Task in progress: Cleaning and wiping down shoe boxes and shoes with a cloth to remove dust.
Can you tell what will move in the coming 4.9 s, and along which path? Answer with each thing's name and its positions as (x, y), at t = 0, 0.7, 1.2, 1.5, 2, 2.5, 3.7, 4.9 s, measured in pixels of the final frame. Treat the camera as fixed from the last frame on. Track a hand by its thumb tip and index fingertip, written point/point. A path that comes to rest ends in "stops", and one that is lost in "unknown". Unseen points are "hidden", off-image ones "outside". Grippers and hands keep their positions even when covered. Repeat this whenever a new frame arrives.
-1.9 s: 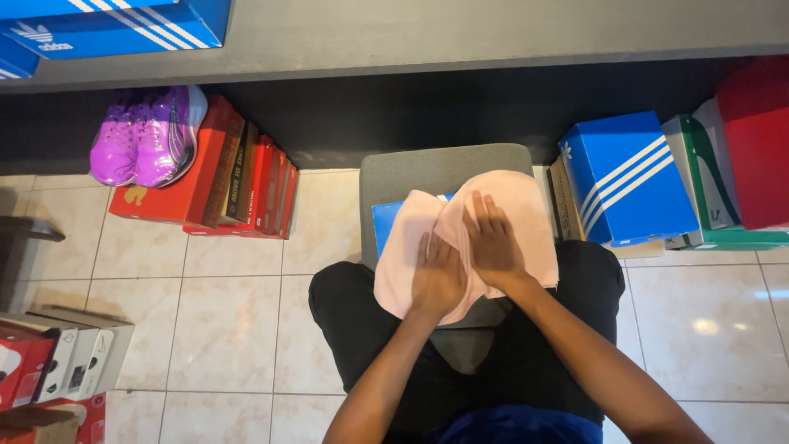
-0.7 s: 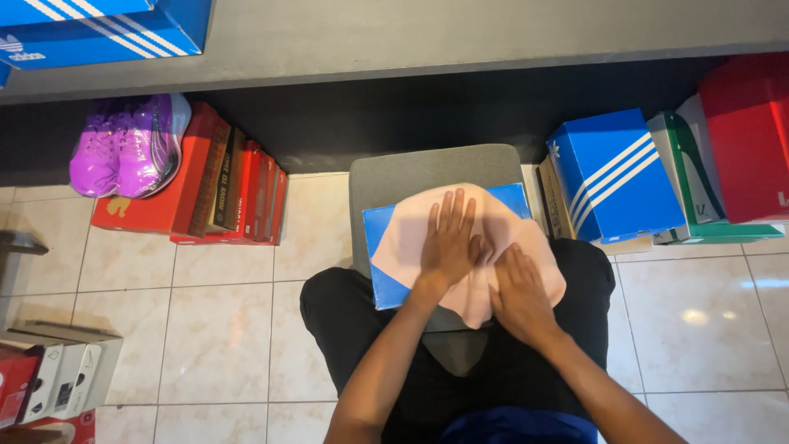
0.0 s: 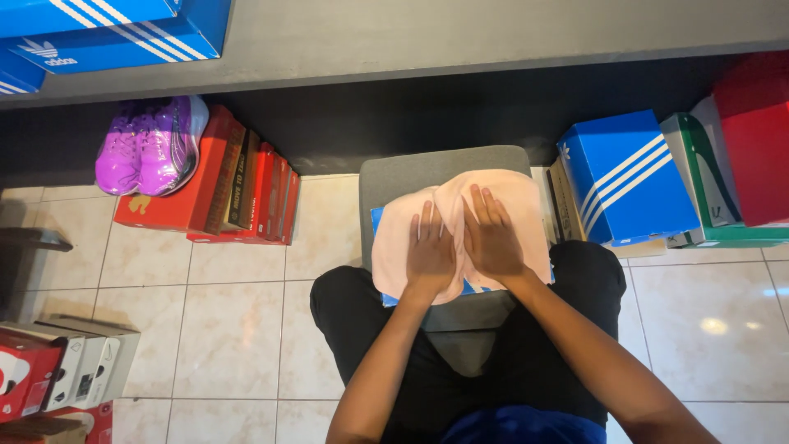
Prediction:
pink cleaning cloth: (460, 234) (448, 213) (449, 225) (452, 227) (468, 234) (473, 231) (431, 255) (427, 223)
blue Adidas shoe box: (460, 247) (459, 254) (462, 257) (465, 258) (465, 259) (455, 257) (458, 249) (467, 231)
left hand: (454, 241)/(449, 216) (421, 198)/(409, 205) (401, 203)/(395, 219) (406, 207)/(399, 218) (460, 217)/(452, 199) (484, 224)/(471, 191) (396, 241)/(375, 211) (383, 221)/(396, 221)
right hand: (464, 228)/(460, 198) (458, 192)/(476, 200) (471, 193)/(483, 205) (470, 201)/(479, 205) (478, 225)/(479, 196) (507, 197)/(515, 200) (426, 278)/(427, 238) (431, 235)/(434, 196)

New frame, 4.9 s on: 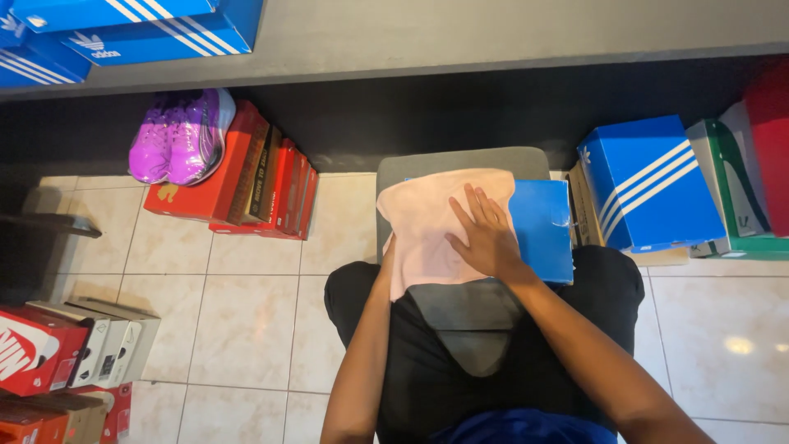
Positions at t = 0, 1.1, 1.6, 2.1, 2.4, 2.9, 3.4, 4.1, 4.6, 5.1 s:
pink cleaning cloth: (444, 226) (478, 233) (491, 238) (486, 233) (485, 232) (475, 233) (480, 236) (485, 231) stops
left hand: (400, 222)/(412, 223) (406, 218)/(412, 205) (416, 209)/(413, 195) (418, 212)/(411, 197) (418, 214)/(410, 196) (409, 239)/(396, 217) (408, 230)/(397, 208) (396, 216)/(405, 224) (375, 214)/(377, 219) (411, 225)/(400, 210)
right hand: (447, 237)/(451, 199) (503, 243)/(504, 206) (522, 254)/(537, 214) (551, 240)/(566, 210) (548, 239)/(566, 208) (501, 233)/(489, 209) (520, 236)/(525, 198) (562, 210)/(557, 210) (605, 207)/(601, 209) (533, 219)/(553, 196)

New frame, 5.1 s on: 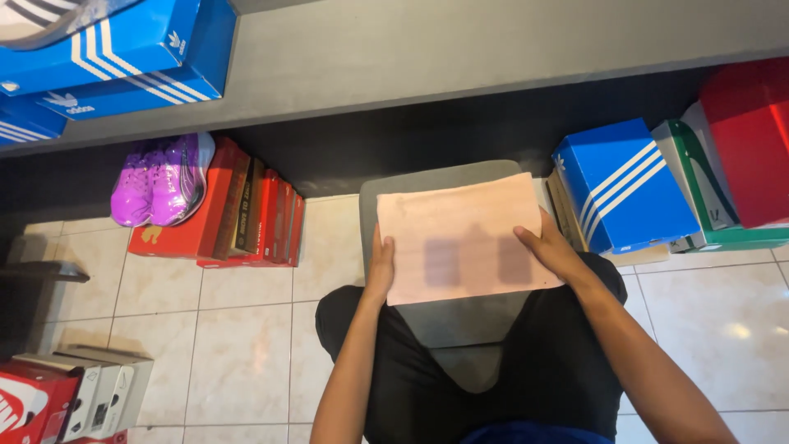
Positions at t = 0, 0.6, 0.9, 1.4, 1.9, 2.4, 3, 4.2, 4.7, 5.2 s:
pink cleaning cloth: (465, 239) (464, 233) (461, 232) (461, 226) (458, 232) (466, 233) (452, 230) (473, 225) (475, 227) (482, 240)
blue Adidas shoe box: (465, 241) (464, 235) (462, 234) (461, 232) (458, 233) (464, 243) (460, 241) (473, 262) (468, 263) (461, 259)
left hand: (389, 238)/(378, 224) (378, 242)/(389, 237) (380, 236)/(387, 233) (377, 214)/(378, 201) (399, 228)/(380, 205) (457, 275)/(449, 242) (459, 277)/(448, 242) (446, 252)/(421, 231) (467, 248)/(450, 214) (471, 248)/(464, 211)
right hand: (503, 223)/(523, 199) (518, 203)/(522, 200) (511, 203)/(531, 171) (508, 207)/(519, 194) (512, 224)/(525, 191) (450, 184)/(479, 198) (420, 197)/(460, 214) (501, 207)/(535, 198) (489, 221)/(496, 222) (483, 265)/(501, 261)

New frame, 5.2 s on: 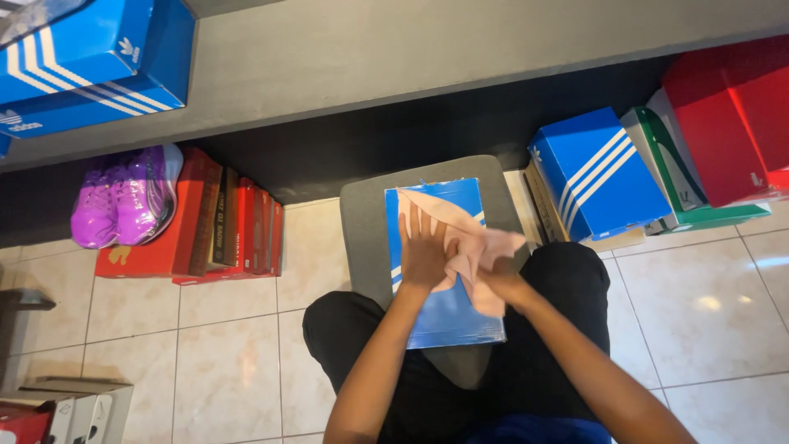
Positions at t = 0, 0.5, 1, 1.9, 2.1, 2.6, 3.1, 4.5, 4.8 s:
pink cleaning cloth: (464, 244) (459, 244) (463, 249) (465, 265) (471, 259) (433, 224) (430, 236) (449, 225) (469, 233)
blue Adidas shoe box: (444, 265) (442, 266) (438, 268) (431, 266) (433, 252) (410, 232) (439, 246) (431, 249) (431, 249)
left hand: (453, 254)/(443, 217) (461, 279)/(444, 247) (449, 225)/(432, 201) (453, 241)/(441, 218) (453, 228)/(446, 201) (387, 200)/(363, 174) (418, 297)/(378, 277) (441, 244)/(419, 208) (441, 220)/(419, 187)
right hand: (466, 270)/(484, 263) (442, 208)/(460, 190) (474, 294)/(490, 282) (481, 326)/(488, 316) (475, 324)/(475, 310) (477, 251)/(490, 245) (476, 183)/(486, 172) (477, 229)/(487, 220) (489, 262)/(498, 259)

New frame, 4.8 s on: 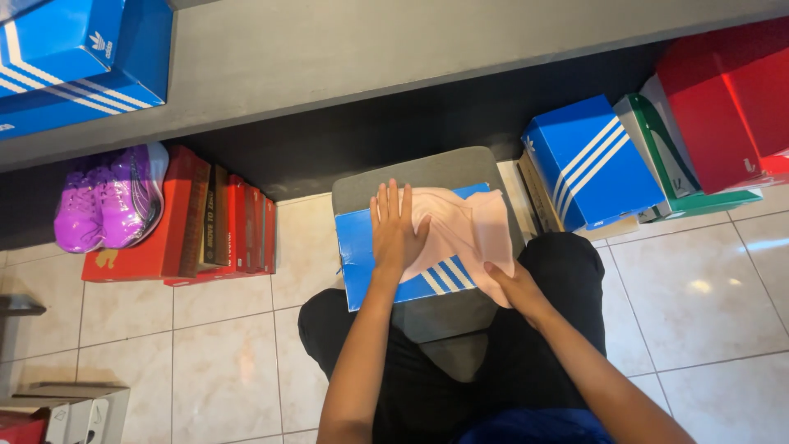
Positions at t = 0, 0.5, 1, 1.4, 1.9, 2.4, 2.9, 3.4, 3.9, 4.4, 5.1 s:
pink cleaning cloth: (459, 232) (450, 230) (444, 234) (442, 235) (435, 236) (444, 217) (436, 227) (463, 259) (406, 273) (437, 235) (500, 240)
blue Adidas shoe box: (422, 249) (421, 250) (413, 250) (418, 251) (410, 249) (416, 242) (452, 259) (448, 272) (451, 264) (446, 271) (443, 270)
left hand: (430, 220)/(407, 187) (451, 280)/(431, 244) (416, 223)/(395, 191) (437, 264)/(415, 227) (423, 243)/(402, 205) (407, 212)/(386, 213) (433, 266)/(387, 248) (429, 229)/(396, 205) (397, 285)/(394, 267) (414, 273)/(396, 250) (465, 356)/(464, 310)
right hand: (479, 261)/(488, 257) (449, 200)/(474, 194) (474, 259)/(483, 252) (457, 223)/(476, 217) (469, 244)/(473, 238) (487, 225)/(488, 224) (451, 182)/(463, 185) (480, 317)/(500, 283) (411, 309)/(399, 280) (456, 277)/(451, 251) (486, 273)/(492, 232)

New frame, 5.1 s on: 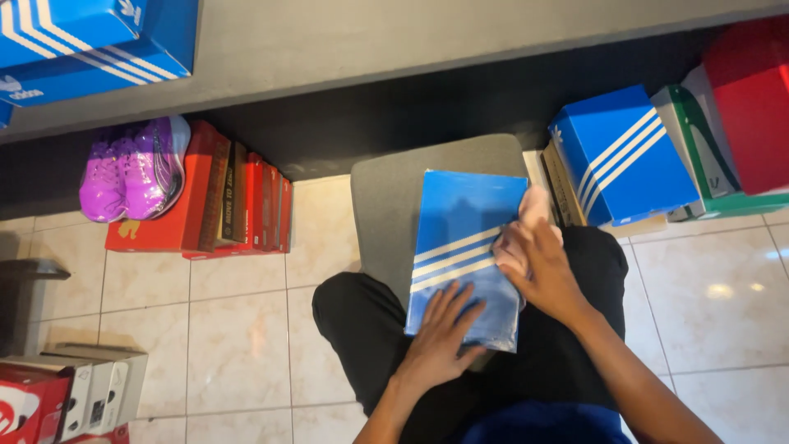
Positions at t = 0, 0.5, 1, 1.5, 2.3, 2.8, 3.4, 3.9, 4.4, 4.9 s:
pink cleaning cloth: (526, 232) (560, 260) (466, 247) (344, 280) (369, 313) (357, 202) (371, 297) (336, 219) (409, 237) (329, 300)
blue Adidas shoe box: (466, 259) (470, 250) (432, 252) (417, 255) (420, 252) (424, 258) (427, 247) (418, 252) (424, 246) (424, 247)
left hand: (484, 347)/(485, 301) (499, 343)/(493, 310) (362, 323)/(347, 309) (371, 341)/(354, 322) (348, 344)/(366, 313) (366, 339)/(358, 314) (364, 331)/(369, 303) (375, 331)/(359, 309) (383, 331)/(369, 306) (389, 331)/(370, 308)
right hand: (509, 265)/(519, 223) (573, 248)/(575, 226) (490, 237)/(492, 216) (352, 313)/(322, 316) (384, 354)/(357, 348) (351, 215)/(338, 212) (386, 336)/(368, 327) (341, 233)/(328, 234) (425, 268)/(410, 257) (343, 292)/(324, 299)

